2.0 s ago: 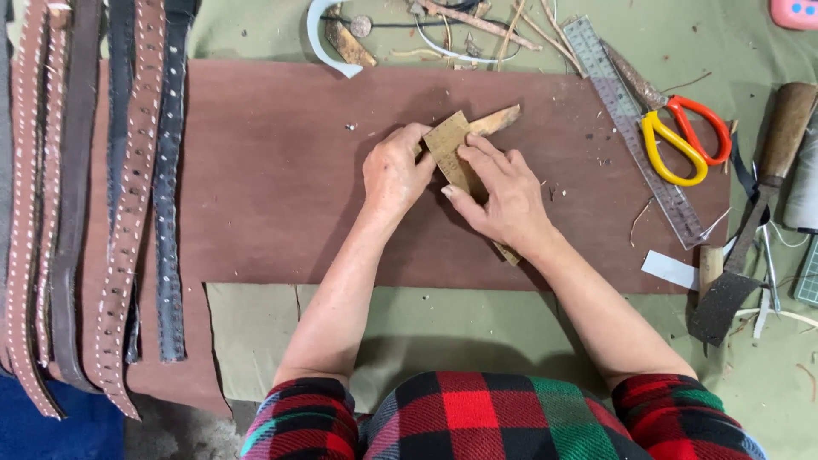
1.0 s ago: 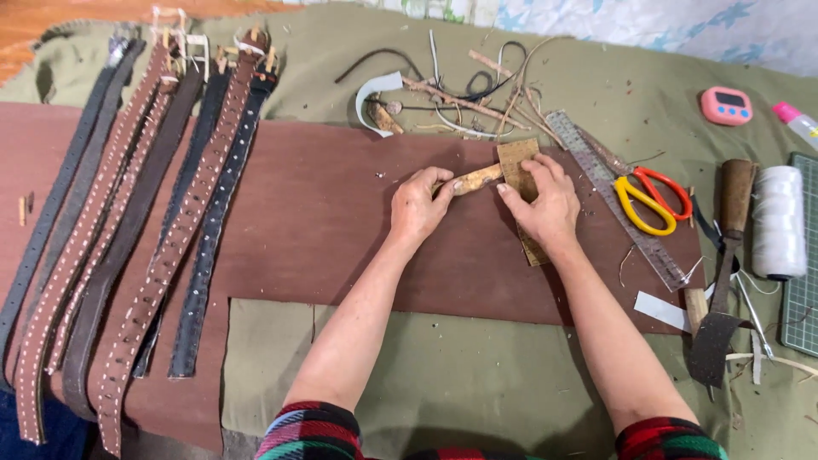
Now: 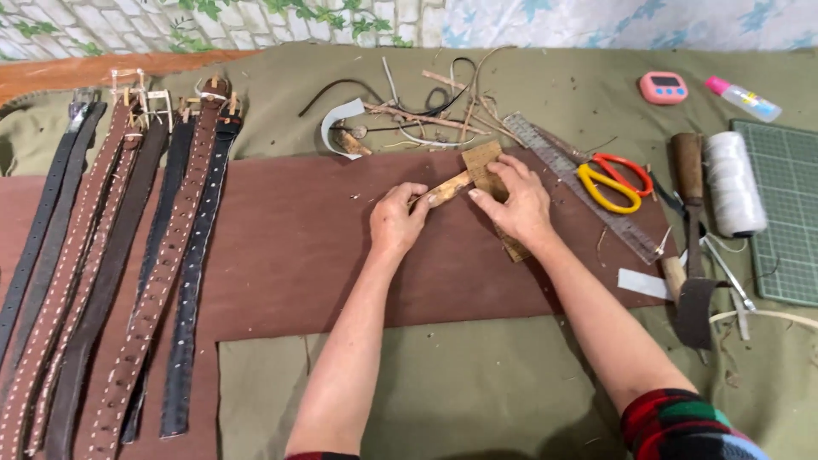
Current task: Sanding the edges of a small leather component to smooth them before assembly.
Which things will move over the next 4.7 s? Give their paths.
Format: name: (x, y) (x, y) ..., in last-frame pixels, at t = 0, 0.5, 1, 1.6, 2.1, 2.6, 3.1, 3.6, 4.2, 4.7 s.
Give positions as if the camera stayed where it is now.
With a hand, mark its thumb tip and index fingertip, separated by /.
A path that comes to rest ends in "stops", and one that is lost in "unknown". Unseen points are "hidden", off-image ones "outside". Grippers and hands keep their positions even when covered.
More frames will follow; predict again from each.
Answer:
small curved tan strip: (449, 188) (450, 189) (450, 193) (410, 186) (407, 191) (411, 185) (427, 176) (449, 173) (459, 192) (472, 179)
sandpaper strip with tan backing: (493, 193) (491, 192) (491, 196) (497, 208) (490, 213) (489, 210) (482, 209) (497, 212) (470, 229) (477, 216)
left hand: (429, 200)/(425, 191) (427, 202)/(425, 192) (438, 213)/(431, 200) (437, 196)/(427, 189) (433, 189)/(427, 191) (428, 194)/(421, 188) (439, 196)/(426, 175) (440, 200)/(443, 184) (429, 219)/(432, 210) (435, 216)/(435, 208)
right hand: (473, 195)/(488, 166) (473, 199)/(489, 169) (472, 201)/(487, 169) (489, 176)/(471, 169) (476, 191)/(469, 172) (486, 188)/(464, 182) (479, 198)/(467, 186) (486, 195)/(479, 173) (452, 231)/(448, 208) (458, 221)/(459, 195)

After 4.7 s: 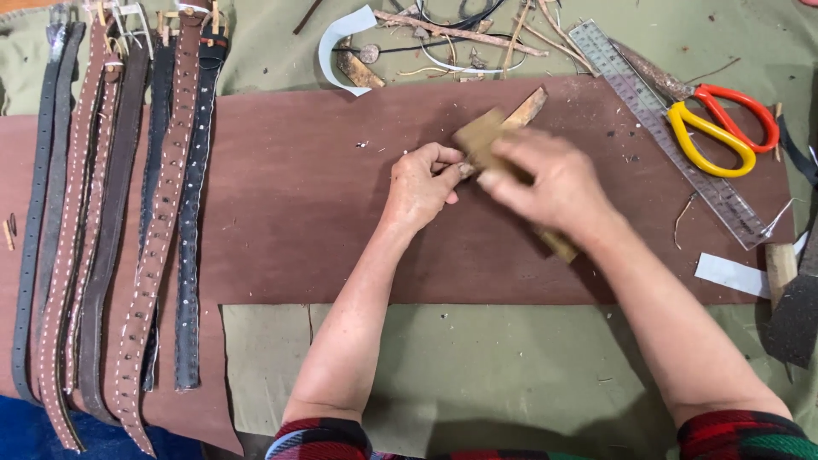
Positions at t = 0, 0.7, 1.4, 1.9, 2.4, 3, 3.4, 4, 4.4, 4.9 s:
small curved tan strip: (511, 123) (511, 128) (505, 129) (480, 159) (491, 152) (510, 130) (483, 119) (464, 139) (460, 136) (469, 148)
sandpaper strip with tan backing: (511, 175) (505, 187) (501, 186) (513, 167) (545, 151) (503, 188) (566, 141) stops
left hand: (458, 171)/(460, 159) (456, 171)/(459, 162) (453, 170)/(455, 164) (458, 171)/(461, 161) (462, 172)/(465, 161) (459, 173)/(462, 163) (452, 161)/(453, 145) (452, 149)/(457, 131) (436, 146)/(447, 114) (457, 158)/(443, 137)
right hand: (485, 180)/(490, 147) (480, 191)/(487, 156) (476, 190)/(484, 156) (487, 170)/(497, 138) (519, 149)/(536, 114) (479, 192)/(491, 154) (536, 131)/(562, 99) (537, 137)/(561, 103) (531, 139)/(556, 103) (531, 142)/(555, 103)

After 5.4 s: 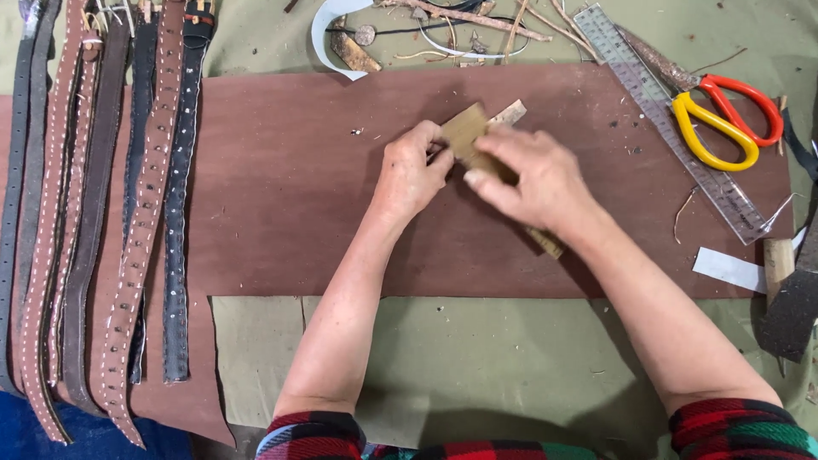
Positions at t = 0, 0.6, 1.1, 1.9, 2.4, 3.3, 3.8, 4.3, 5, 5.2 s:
small curved tan strip: (496, 123) (478, 140) (500, 124) (497, 124) (485, 134) (482, 134) (485, 132) (507, 146) (488, 138) (489, 137)
sandpaper strip with tan backing: (496, 170) (536, 146) (497, 180) (494, 178) (505, 162) (539, 137) (546, 133) (565, 131) (526, 153) (532, 142)
left hand: (450, 155)/(448, 143) (449, 155)/(452, 145) (448, 153)/(453, 144) (444, 155)/(452, 149) (449, 153)/(453, 142) (444, 153)/(452, 151) (450, 146)/(452, 144) (455, 159)/(472, 155) (466, 171)/(460, 141) (465, 170)/(450, 120)
right hand: (467, 179)/(472, 147) (513, 142)/(523, 111) (474, 186)/(484, 147) (462, 188)/(472, 149) (481, 167)/(495, 137) (516, 135)/(541, 99) (523, 124)/(545, 90) (545, 118)/(561, 85) (500, 152)/(514, 122) (511, 144)/(530, 116)

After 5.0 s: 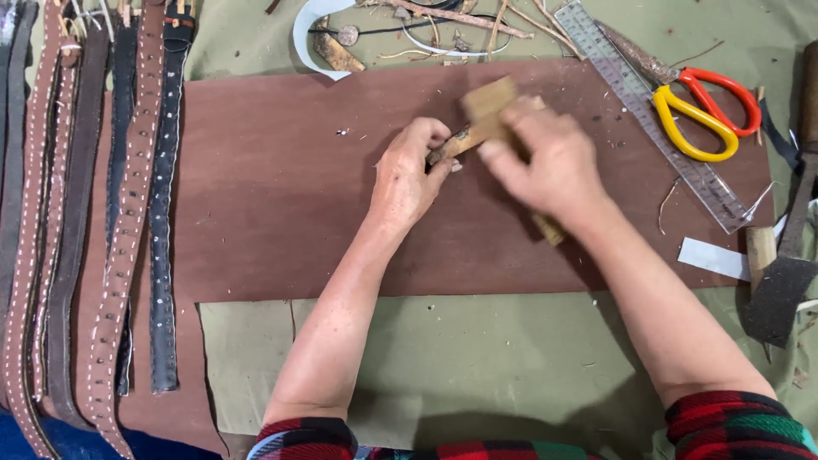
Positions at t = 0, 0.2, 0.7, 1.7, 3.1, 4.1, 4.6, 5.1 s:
small curved tan strip: (473, 134) (474, 134) (478, 130) (463, 137) (475, 135) (490, 127) (493, 126) (481, 131)
sandpaper strip with tan backing: (511, 148) (517, 138) (531, 133) (500, 153) (524, 141) (481, 184) (495, 162) (533, 136)
left hand: (452, 168)/(445, 138) (451, 167)/(434, 117) (453, 166)/(430, 94) (450, 164)/(418, 82) stops
right hand: (485, 148)/(498, 118) (497, 140)/(514, 111) (508, 131)/(527, 98) (475, 148)/(487, 128) (499, 138)/(526, 106) (464, 193)/(475, 150) (473, 165)/(492, 151) (503, 128)/(529, 102)

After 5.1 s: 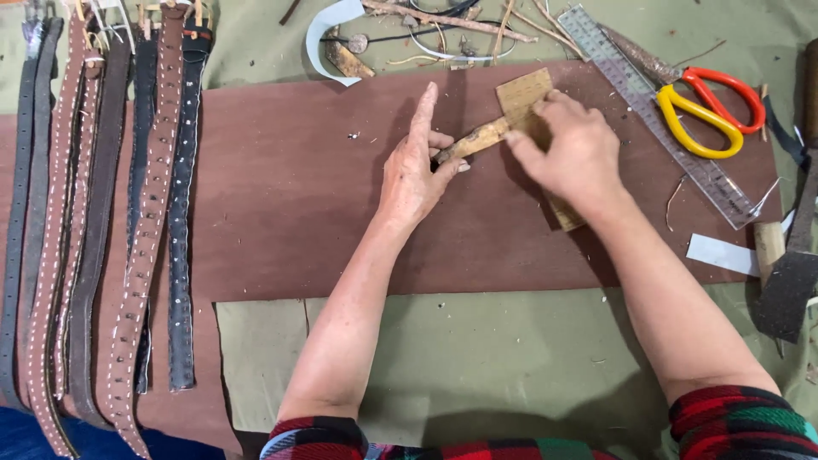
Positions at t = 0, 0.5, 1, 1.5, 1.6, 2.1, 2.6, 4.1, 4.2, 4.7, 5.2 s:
small curved tan strip: (487, 134) (482, 136) (507, 120) (504, 120) (478, 138) (494, 129) (512, 119) (495, 140) (497, 141) (452, 131) (452, 136)
sandpaper strip with tan backing: (538, 138) (533, 146) (495, 174) (494, 174) (520, 150) (546, 137) (509, 164) (559, 125) (558, 126) (562, 125) (510, 158)
left hand: (460, 166)/(431, 88) (458, 167)/(432, 87) (459, 167)/(432, 90) (457, 167)/(433, 86) (463, 166)/(433, 90) (462, 165)/(434, 92) (461, 165)/(436, 91) (501, 168)/(487, 126) (501, 177)/(495, 132) (473, 137)/(472, 134) (440, 132)/(433, 116)
right hand: (508, 131)/(534, 106) (507, 136)/(532, 111) (466, 182)/(480, 146) (470, 184)/(481, 150) (497, 155)/(518, 119) (519, 138)/(543, 105) (480, 171)/(494, 138) (527, 119)/(556, 87) (524, 122)/(554, 88) (531, 117)/(560, 85) (487, 159)/(496, 125)

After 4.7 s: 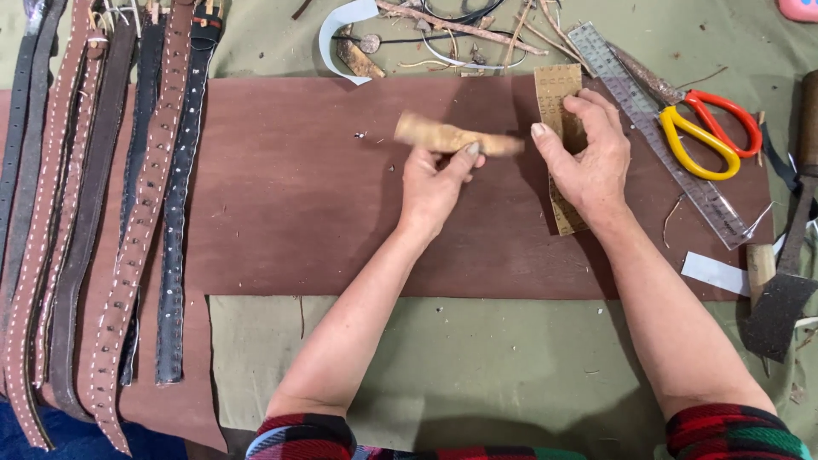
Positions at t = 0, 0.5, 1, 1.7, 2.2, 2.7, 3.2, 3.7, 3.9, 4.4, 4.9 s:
small curved tan strip: (458, 139) (458, 144) (441, 151) (478, 146) (474, 149) (477, 141) (472, 158) (479, 158) (506, 138) (536, 126) (524, 129)
sandpaper strip with tan backing: (566, 141) (514, 170) (496, 181) (541, 153) (536, 159) (553, 149) (510, 172) (516, 170) (545, 159) (526, 165) (509, 179)
left hand: (479, 147)/(477, 143) (446, 139)/(440, 123) (443, 153)/(436, 139) (437, 147)/(440, 138) (431, 145)/(438, 137) (432, 140)/(430, 118) (453, 166)/(465, 162) (454, 168)/(464, 170) (458, 160)/(470, 150) (469, 167)/(467, 148) (464, 167)/(463, 149)
right hand: (537, 131)/(567, 101) (491, 169)/(501, 136) (474, 185)/(488, 151) (517, 151)/(542, 116) (510, 159)/(535, 124) (530, 148)/(554, 113) (484, 176)/(495, 142) (491, 177)/(511, 142) (522, 160)/(539, 126) (505, 171)/(519, 135) (486, 186)/(502, 150)

